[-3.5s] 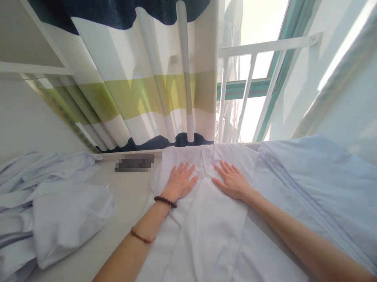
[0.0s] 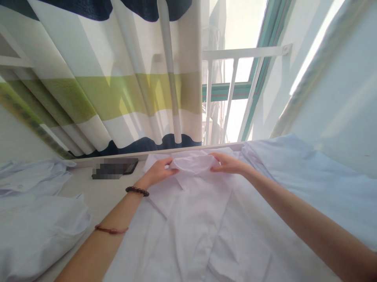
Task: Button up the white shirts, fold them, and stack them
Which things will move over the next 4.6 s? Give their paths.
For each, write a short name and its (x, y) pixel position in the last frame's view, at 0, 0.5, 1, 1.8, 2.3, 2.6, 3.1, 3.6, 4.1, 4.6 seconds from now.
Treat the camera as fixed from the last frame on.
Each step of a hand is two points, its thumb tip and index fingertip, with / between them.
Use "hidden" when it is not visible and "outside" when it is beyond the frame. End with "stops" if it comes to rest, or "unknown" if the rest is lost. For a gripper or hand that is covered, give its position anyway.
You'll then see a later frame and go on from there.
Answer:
white button-up shirt: (196, 213) (200, 219) (204, 234) (194, 204) (194, 204) (194, 204) (194, 204) (196, 207) (197, 208) (198, 216)
left hand: (181, 170)/(181, 164) (169, 237)/(175, 241) outside (173, 171)/(171, 163) (170, 166)/(168, 157) (162, 166)/(157, 160) (168, 241)/(180, 212) (173, 212)/(175, 213) (167, 217)/(166, 214) outside/(184, 270)
right hand: (212, 169)/(205, 160) (247, 227)/(238, 229) outside (214, 159)/(216, 156) (213, 156)/(215, 152) (218, 160)/(222, 152) (235, 208)/(218, 193) (227, 193)/(225, 196) (240, 210)/(231, 204) outside/(230, 254)

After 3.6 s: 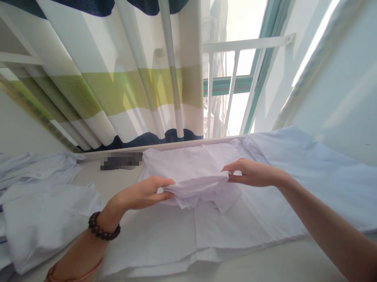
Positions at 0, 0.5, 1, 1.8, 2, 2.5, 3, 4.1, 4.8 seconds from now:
left hand: (176, 195)/(178, 197) (170, 199)/(169, 197) (179, 261)/(186, 243) (189, 217)/(183, 213) (182, 267)/(184, 252) (177, 244)/(181, 242) (191, 242)/(190, 240) (182, 252)/(172, 241) (181, 241)/(168, 238)
right hand: (226, 178)/(224, 182) (237, 193)/(229, 188) (232, 251)/(228, 230) (215, 188)/(213, 178) (221, 255)/(229, 238) (246, 244)/(240, 242) (238, 259)/(237, 240) (233, 226)/(243, 229) (237, 225)/(252, 225)

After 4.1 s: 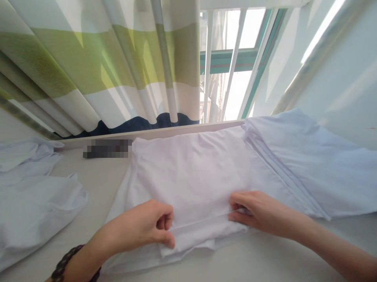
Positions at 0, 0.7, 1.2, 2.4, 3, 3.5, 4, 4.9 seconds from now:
white button-up shirt: (192, 188) (192, 187) (193, 188) (190, 192) (188, 195) (189, 187) (191, 182) (190, 187)
left hand: (175, 245)/(165, 233) (174, 233)/(160, 230) (172, 170)/(168, 157) (129, 164)/(140, 152) (130, 154)/(137, 152) (130, 151)/(135, 148) (128, 144)/(133, 143) (132, 152)/(144, 150)
right hand: (230, 214)/(240, 217) (234, 214)/(250, 212) (209, 176)/(207, 161) (168, 167)/(171, 155) (116, 195)/(139, 181) (124, 187)/(133, 191) (128, 189)/(138, 191) (127, 211)/(132, 208)

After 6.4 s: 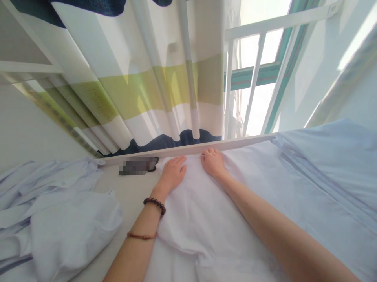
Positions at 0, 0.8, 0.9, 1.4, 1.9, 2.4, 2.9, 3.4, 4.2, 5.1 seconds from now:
white button-up shirt: (221, 211) (221, 211) (221, 211) (221, 211) (212, 216) (211, 217) (214, 207) (212, 208) (213, 207) (210, 209)
left hand: (184, 165)/(186, 158) (182, 168)/(173, 159) (182, 168)/(173, 159) (180, 171)/(183, 162) (191, 176)/(186, 164) (193, 169)/(190, 161) (213, 163)/(209, 155) (213, 164)/(209, 156) (213, 165)/(207, 155) (206, 167)/(197, 156)
right hand: (204, 156)/(203, 157) (200, 165)/(200, 154) (206, 164)/(207, 151) (221, 161)/(225, 150) (213, 164)/(217, 154) (249, 149)/(251, 146) (251, 148)/(249, 149) (249, 150)/(253, 151) (252, 145)/(248, 149) (246, 143)/(247, 148)

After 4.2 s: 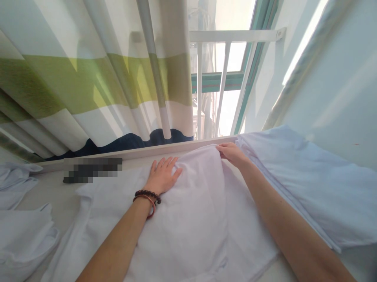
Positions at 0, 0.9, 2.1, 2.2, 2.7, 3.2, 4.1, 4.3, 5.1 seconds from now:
white button-up shirt: (174, 213) (174, 216) (180, 218) (180, 218) (180, 218) (180, 218) (188, 214) (183, 218) (183, 218)
left hand: (179, 169)/(175, 158) (172, 171)/(164, 160) (153, 177)/(145, 168) (153, 177)/(146, 168) (156, 166)/(150, 160) (152, 170)/(145, 163) (119, 233)/(133, 226) (133, 279)/(144, 266) (154, 170)/(139, 163)
right hand: (216, 148)/(213, 152) (212, 146)/(214, 150) (201, 159)/(207, 148) (190, 165)/(194, 154) (206, 157)/(210, 150) (208, 156)/(212, 150) (253, 197)/(247, 200) (260, 208)/(253, 215) (216, 154)/(219, 148)

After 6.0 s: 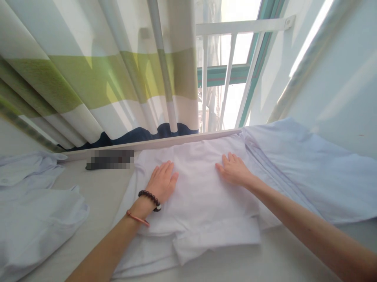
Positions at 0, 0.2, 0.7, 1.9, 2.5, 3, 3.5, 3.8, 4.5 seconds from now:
white button-up shirt: (194, 197) (194, 197) (194, 197) (194, 197) (194, 197) (194, 197) (192, 200) (186, 197) (192, 194)
left hand: (174, 173)/(172, 164) (175, 152)/(175, 147) (164, 155)/(156, 149) (180, 154)/(174, 147) (162, 158)/(155, 152) (181, 169)/(177, 157) (270, 274)/(270, 230) (256, 264)/(259, 231) (229, 148)/(223, 139)
right hand: (218, 165)/(225, 156) (196, 151)/(202, 144) (211, 144)/(216, 139) (199, 147)/(205, 141) (224, 143)/(232, 138) (225, 145)/(230, 140) (236, 147)/(235, 149) (236, 148)/(235, 146) (260, 192)/(271, 198)

